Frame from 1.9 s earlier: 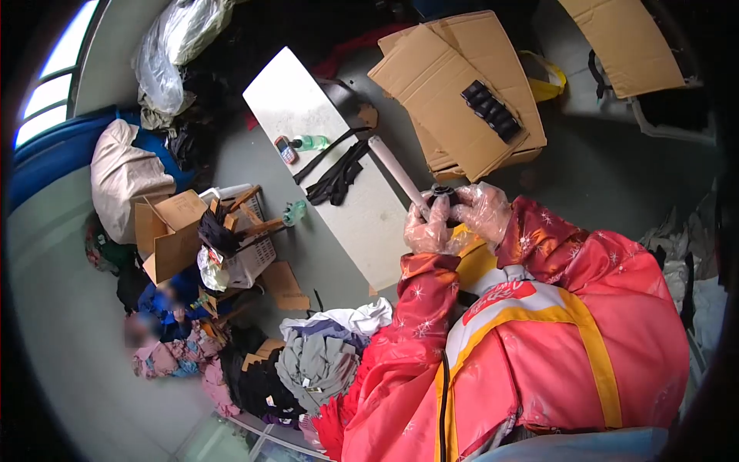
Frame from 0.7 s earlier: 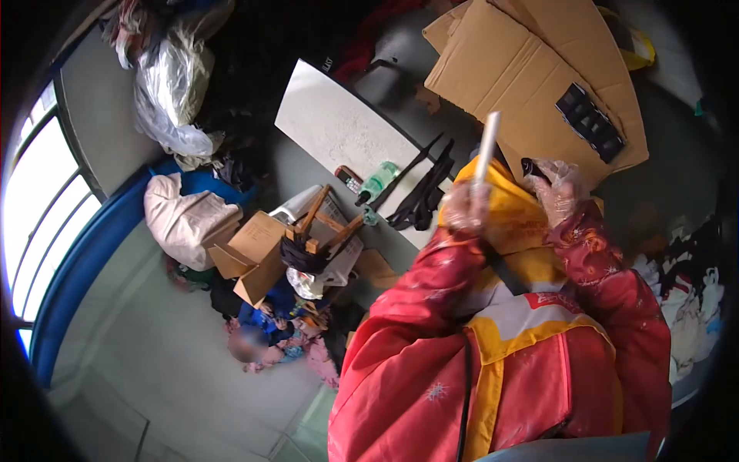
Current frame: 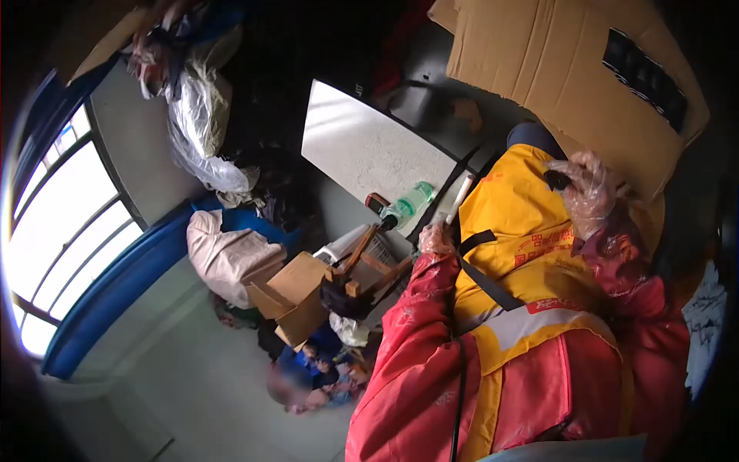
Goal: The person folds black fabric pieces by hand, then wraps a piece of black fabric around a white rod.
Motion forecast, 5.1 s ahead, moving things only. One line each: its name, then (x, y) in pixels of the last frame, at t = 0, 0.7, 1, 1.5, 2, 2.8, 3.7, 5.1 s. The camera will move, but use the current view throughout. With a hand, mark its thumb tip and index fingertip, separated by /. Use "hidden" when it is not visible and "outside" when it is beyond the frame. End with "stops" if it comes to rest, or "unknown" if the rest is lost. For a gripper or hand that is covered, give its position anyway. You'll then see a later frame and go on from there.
white rod: (455, 204) (425, 241) stops
rolled black fabric piece: (557, 179) (394, 218) (404, 216) (399, 221) (393, 224) (383, 224) (364, 221) (384, 205)
left hand: (448, 232)/(444, 217) (400, 225)/(369, 216) (408, 229)/(381, 217) (409, 222)/(388, 207) (355, 233)/(357, 212) (355, 206)/(365, 192) (352, 198)/(361, 186) (363, 196)/(366, 185)
right hand: (565, 183)/(553, 165) (403, 216)/(396, 213) (416, 214)/(401, 208) (416, 220)/(401, 214) (407, 217)/(398, 213) (395, 221)/(380, 196) (369, 233)/(375, 213) (369, 217)/(368, 227)

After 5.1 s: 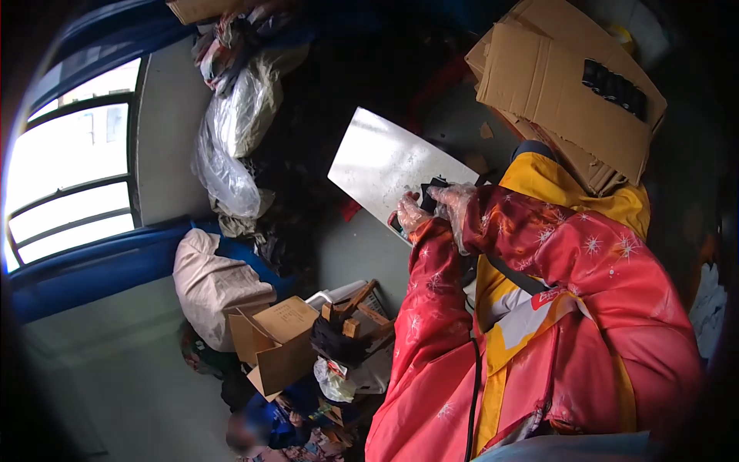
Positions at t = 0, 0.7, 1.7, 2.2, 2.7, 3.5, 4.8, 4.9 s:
rolled black fabric piece: (432, 194) (436, 192) (451, 194) (475, 208) (483, 202) (485, 209) (478, 212) (463, 213)
left hand: (408, 195)/(409, 190) (396, 196)/(407, 190) (413, 220)/(408, 213) (477, 211)/(473, 199) (472, 205)/(471, 193) (487, 214)/(483, 199) (455, 228)/(447, 221) (414, 231)/(409, 225)
right hand: (431, 188)/(427, 200) (436, 183)/(432, 194) (455, 198)/(453, 183) (482, 210)/(470, 193) (489, 214)/(485, 198) (490, 220)/(491, 209) (494, 212)/(479, 204) (486, 203)/(470, 199)

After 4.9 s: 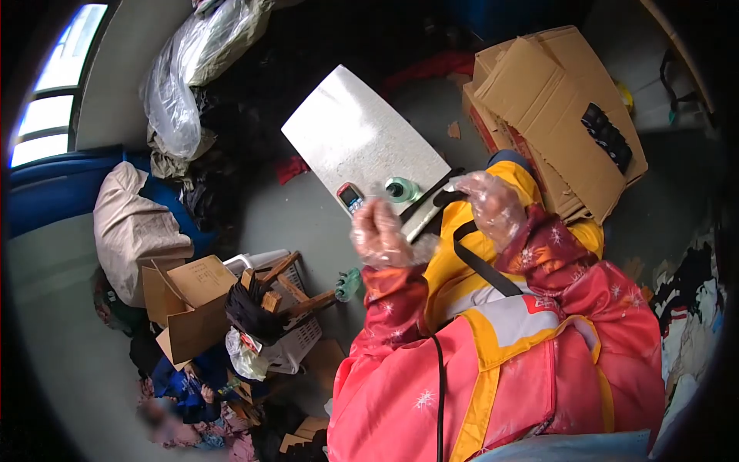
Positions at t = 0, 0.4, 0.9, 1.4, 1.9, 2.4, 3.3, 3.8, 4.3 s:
rolled black fabric piece: (448, 198) (407, 180) (402, 174) (407, 178) (436, 183) (496, 188) (589, 114) (589, 117) (584, 112)
left hand: (392, 203)/(385, 196) (379, 167)/(392, 167) (381, 170)/(390, 164) (377, 172)/(377, 163) (431, 186)/(426, 180) (495, 185)/(489, 170) (491, 198)/(489, 191) (472, 211)/(468, 201) (418, 224)/(411, 214)
right hand: (475, 194)/(461, 185) (431, 177)/(419, 170) (428, 174)/(414, 165) (427, 172)/(417, 164) (446, 185)/(438, 177) (514, 198)/(515, 183) (582, 124)/(582, 127) (590, 123)/(599, 126) (611, 162)/(612, 156)

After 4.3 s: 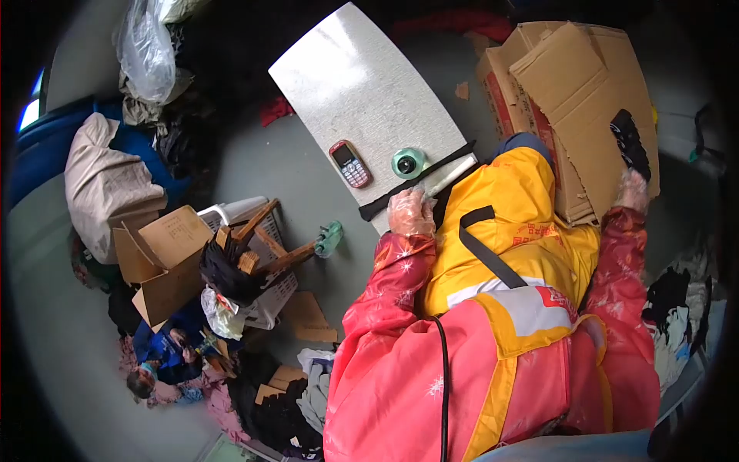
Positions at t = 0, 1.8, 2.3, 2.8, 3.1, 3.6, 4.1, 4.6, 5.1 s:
white rod: (442, 184) (442, 184) (442, 184) (442, 184) (437, 182) (522, 199) (604, 241) (604, 253) (600, 252)
long black fabric strip: (417, 179) (564, 206) (558, 203) (549, 226) (593, 243) (591, 219) (568, 243) (565, 248) (564, 249)
left hand: (426, 202)/(419, 189) (622, 230)/(626, 221) (600, 232)/(595, 231) (520, 224)/(517, 216) (438, 198)/(430, 189) (509, 222)/(509, 198) (599, 253)/(603, 239) (603, 265)/(607, 251) (598, 262)/(601, 249)
right hand: (630, 177)/(631, 171) (620, 252)/(619, 228) (607, 259)/(607, 239) (599, 242)/(594, 234) (617, 242)/(614, 235) (620, 231)/(618, 218) (626, 269)/(630, 255) (620, 279)/(623, 257) (624, 278)/(629, 250)

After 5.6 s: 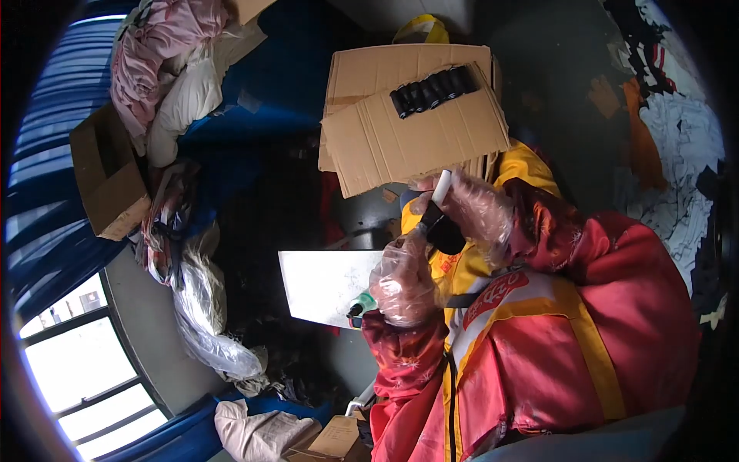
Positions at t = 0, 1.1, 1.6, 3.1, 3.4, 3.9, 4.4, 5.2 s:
white rod: (425, 223) (405, 214) (422, 216) (438, 215) (431, 202) (420, 196) (418, 178) (412, 176)
long black fabric strip: (442, 229) (431, 204) (443, 209) (456, 201) (450, 203) (438, 195) (450, 179) (440, 175)
left hand: (419, 248)/(421, 238) (411, 222)/(393, 203) (410, 226)/(401, 212) (429, 225)/(413, 211) (423, 220)/(407, 203) (419, 209)/(397, 198) (424, 183)/(402, 163) (403, 181)/(404, 172)
right hand: (443, 188)/(428, 191) (445, 190)/(433, 151) (459, 195)/(442, 177) (467, 178)/(459, 179) (458, 175)/(449, 171) (451, 181)/(442, 161) (461, 172)/(451, 139) (478, 146)/(453, 124)

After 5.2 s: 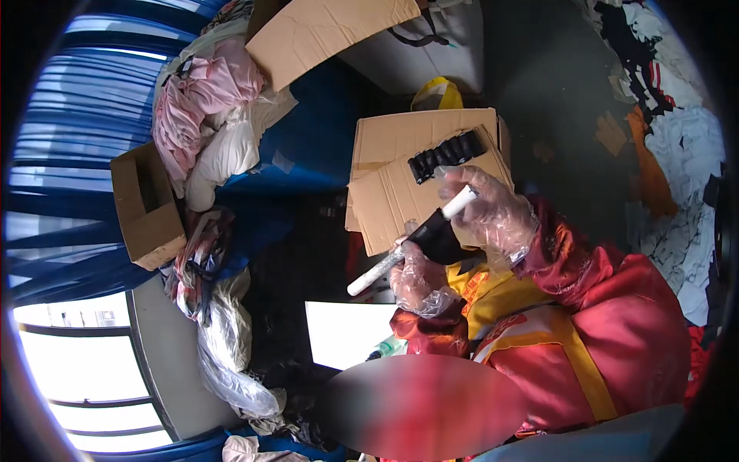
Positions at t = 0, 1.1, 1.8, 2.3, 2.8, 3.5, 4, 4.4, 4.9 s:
white rod: (412, 240) (459, 214) (414, 261) (402, 272) (406, 273) (417, 257) (415, 265) (424, 253) (417, 270)
long black fabric strip: (438, 238) hidden (441, 257) (425, 265) (426, 262) (444, 248) (442, 246) (448, 248) (438, 255)
left hand: (411, 243)/(412, 235) (432, 247)/(433, 237) (418, 255)/(429, 248) (406, 266)/(405, 253) (431, 271)/(419, 260) (425, 260)/(415, 249) (425, 254)/(420, 251) (432, 252)/(426, 247) (432, 266)/(419, 255)
right hand: (462, 214)/(446, 196) (451, 226)/(446, 224) (442, 260)/(430, 247) (424, 246)/(420, 243) (424, 242)/(420, 246) (440, 229)/(437, 237) (445, 232)/(445, 232) (446, 235)/(443, 233) (436, 236)/(433, 231)

